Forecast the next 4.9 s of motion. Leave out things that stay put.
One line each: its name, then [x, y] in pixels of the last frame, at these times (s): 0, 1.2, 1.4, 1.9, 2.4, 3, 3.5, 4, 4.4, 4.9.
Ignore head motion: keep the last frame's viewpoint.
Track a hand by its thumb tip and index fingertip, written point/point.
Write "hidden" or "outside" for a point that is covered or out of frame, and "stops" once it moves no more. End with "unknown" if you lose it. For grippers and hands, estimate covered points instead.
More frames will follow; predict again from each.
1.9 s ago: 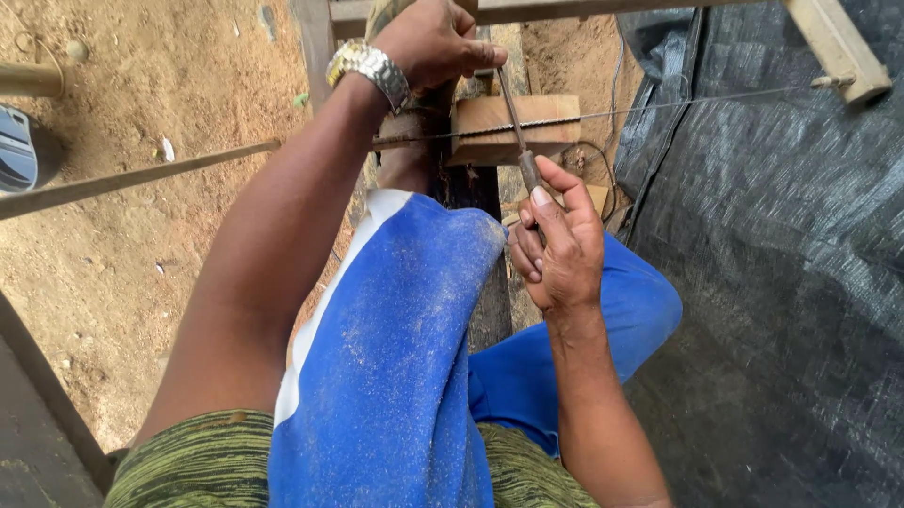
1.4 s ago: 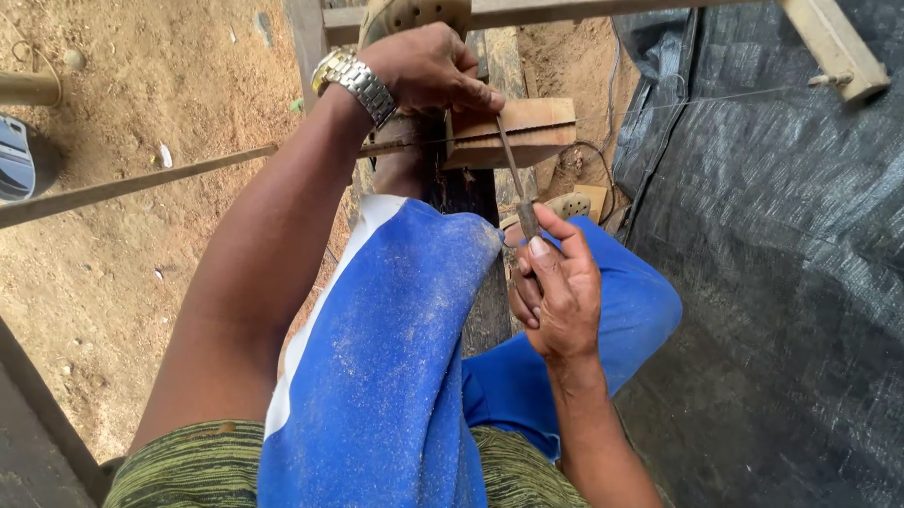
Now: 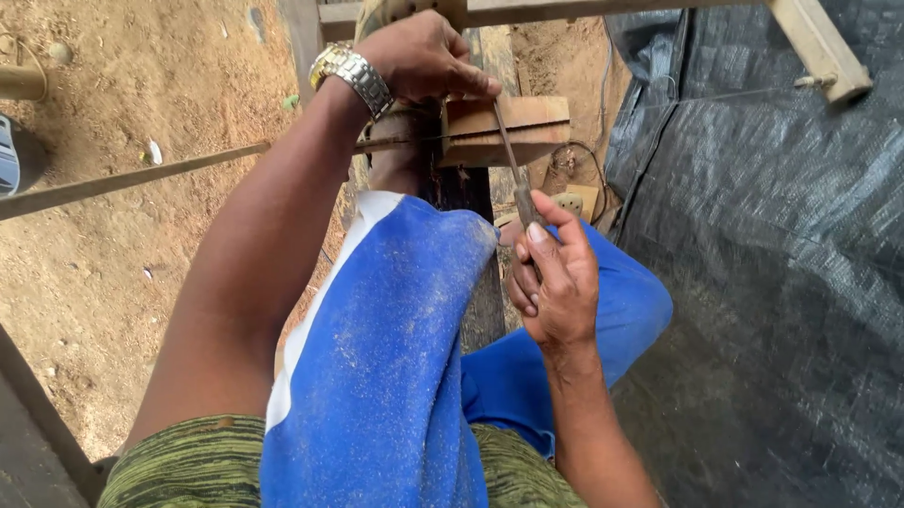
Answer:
metal file with dark handle: [520, 185] [511, 151] [519, 180] [514, 151] [518, 183] [521, 192] [516, 177] [506, 161] [512, 195] [510, 157]
left hand: [494, 90]/[448, 96] [492, 57]/[447, 74] [495, 88]/[453, 88] [492, 57]/[445, 72] [496, 87]/[454, 86] [498, 100]/[459, 96] [493, 79]/[452, 89] [485, 65]/[444, 75] [488, 98]/[450, 100] [486, 64]/[439, 81]
right hand: [538, 233]/[536, 198] [527, 193]/[527, 161] [537, 227]/[534, 194] [529, 194]/[529, 162] [533, 225]/[531, 193] [537, 236]/[534, 206] [533, 224]/[530, 190] [520, 203]/[519, 173] [524, 239]/[523, 207] [528, 201]/[526, 170]

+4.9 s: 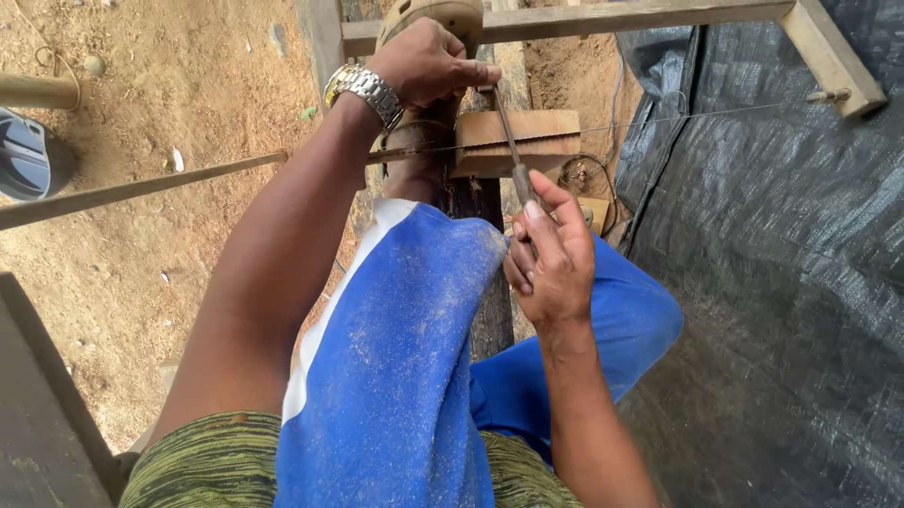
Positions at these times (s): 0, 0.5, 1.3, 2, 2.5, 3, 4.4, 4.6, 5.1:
metal file with dark handle: [518, 165] [521, 188] [522, 179] [518, 171] [518, 153] [531, 147] [533, 153] [529, 153] [529, 175]
left hand: [496, 76]/[450, 92] [500, 98]/[457, 104] [502, 88]/[453, 93] [498, 82]/[453, 89] [531, 99]/[515, 134] [827, 47]/[714, 99] outside/[498, 14] outside/[434, 28] [501, 64]/[494, 81]
right hand: [535, 209]/[534, 178] [537, 231]/[536, 201] [537, 220]/[534, 192] [534, 213]/[532, 182] [531, 195]/[530, 163] [537, 192]/[536, 162] [544, 201]/[541, 172] [541, 197]/[539, 169] [542, 222]/[543, 187]

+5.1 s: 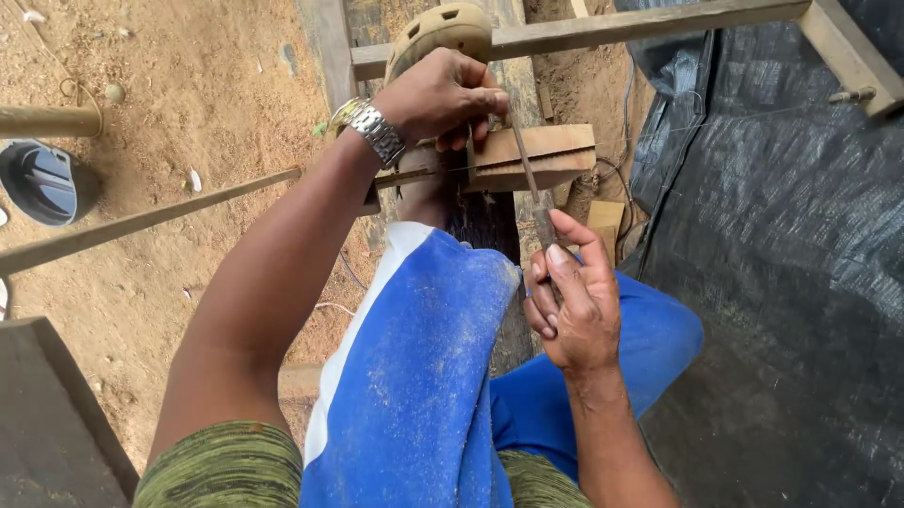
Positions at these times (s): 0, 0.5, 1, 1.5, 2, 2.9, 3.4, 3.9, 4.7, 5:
metal file with dark handle: [538, 205] [532, 224] [523, 181] [531, 224] [532, 198] [534, 224] [532, 183] [530, 192] [518, 180] [526, 202]
left hand: [505, 94]/[499, 110] [516, 126]/[485, 125] [506, 92]/[474, 107] [512, 132]/[470, 134] [513, 101]/[473, 116] [514, 128]/[463, 126] [511, 93]/[467, 108] [510, 106]/[465, 112] [500, 96]/[459, 106] [504, 112]/[459, 120]
right hand: [554, 253]/[554, 217] [550, 268]/[547, 233] [536, 226]/[536, 195] [546, 271]/[545, 236] [549, 244]/[547, 209] [550, 268]/[549, 232] [550, 227]/[546, 194] [545, 237]/[544, 205] [533, 225]/[533, 191] [545, 253]/[543, 218]

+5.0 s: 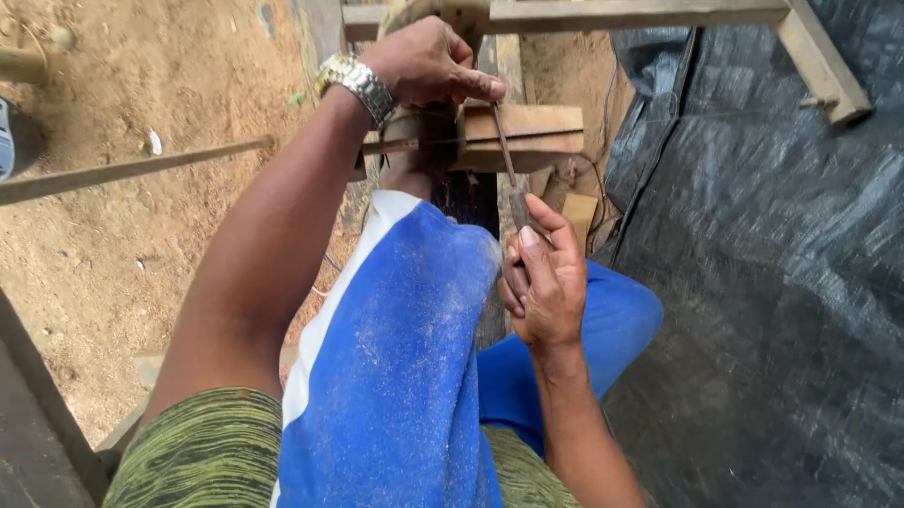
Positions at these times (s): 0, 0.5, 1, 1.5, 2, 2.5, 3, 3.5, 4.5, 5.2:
metal file with dark handle: [514, 188] [510, 162] [514, 201] [518, 203] [516, 159] [515, 184] [518, 211] [520, 176] [513, 212] [515, 203]
left hand: [499, 94]/[452, 99] [497, 66]/[454, 79] [498, 106]/[453, 102] [504, 109]/[459, 109] [501, 65]/[454, 76] [500, 91]/[454, 92] [504, 114]/[460, 109] [502, 75]/[448, 83] [499, 112]/[455, 111] [501, 106]/[458, 110]
right hand: [530, 238]/[530, 205] [522, 205]/[525, 172] [527, 245]/[528, 213] [535, 251]/[535, 218] [529, 205]/[530, 173] [529, 229]/[530, 196] [533, 255]/[533, 222] [536, 221]/[535, 185] [529, 255]/[528, 222] [531, 248]/[530, 214]

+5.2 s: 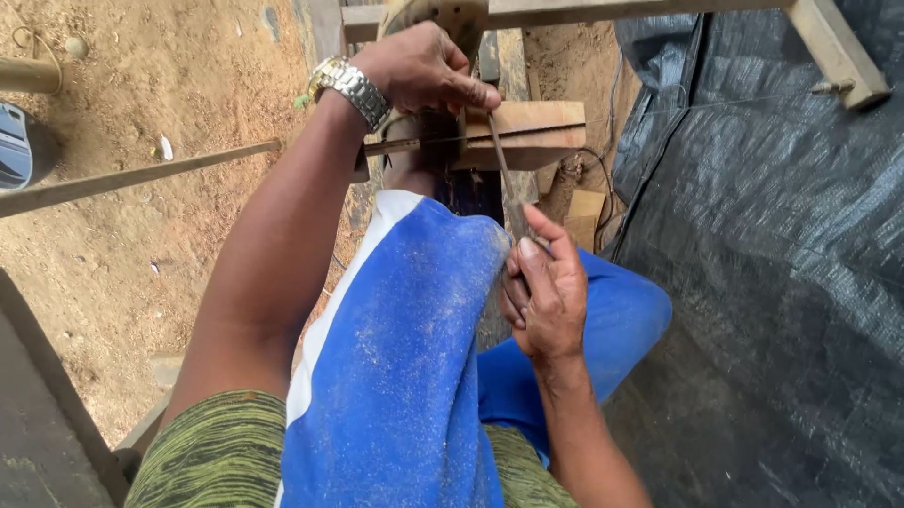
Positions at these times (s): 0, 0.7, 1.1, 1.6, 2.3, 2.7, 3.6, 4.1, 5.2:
metal file with dark handle: [513, 200] [514, 187] [508, 171] [509, 159] [505, 162] [497, 169] [504, 166] [503, 168] [511, 200]
left hand: [496, 104]/[454, 109] [497, 89]/[455, 103] [490, 81]/[448, 93] [493, 59]/[469, 74] [489, 60]/[477, 65] [478, 62]/[466, 84] [482, 64]/[468, 83] [479, 62]/[459, 80] [491, 98]/[470, 100]
right hand: [529, 244]/[527, 211] [533, 237]/[531, 204] [519, 222]/[517, 188] [522, 204]/[515, 174] [506, 211]/[507, 179] [511, 212]/[510, 177] [520, 217]/[519, 180] [523, 213]/[520, 179] [522, 239]/[523, 208]

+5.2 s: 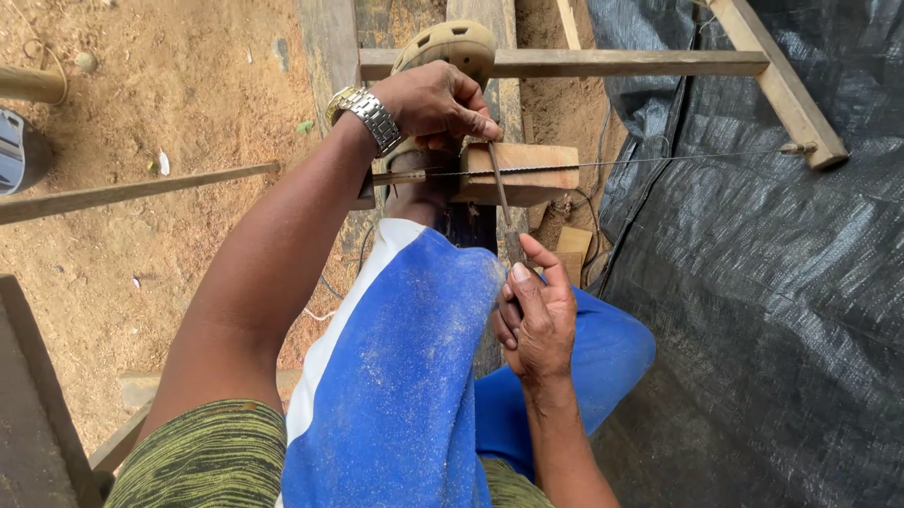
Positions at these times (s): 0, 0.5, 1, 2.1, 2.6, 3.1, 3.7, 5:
metal file with dark handle: [510, 229] [514, 195] [511, 226] [511, 191] [506, 236] [502, 184] [502, 199] [509, 232]
left hand: [495, 133]/[475, 133] [494, 95]/[481, 109] [497, 133]/[465, 131] [491, 95]/[464, 113] [489, 146]/[450, 146] [484, 90]/[451, 116] [484, 106]/[449, 119] [487, 144]/[463, 143]
right hand: [520, 267]/[521, 237] [527, 237]/[526, 209] [524, 271]/[524, 241] [522, 234]/[522, 203] [516, 283]/[518, 252] [510, 226]/[514, 196] [512, 241]/[513, 213] [519, 277]/[520, 245]

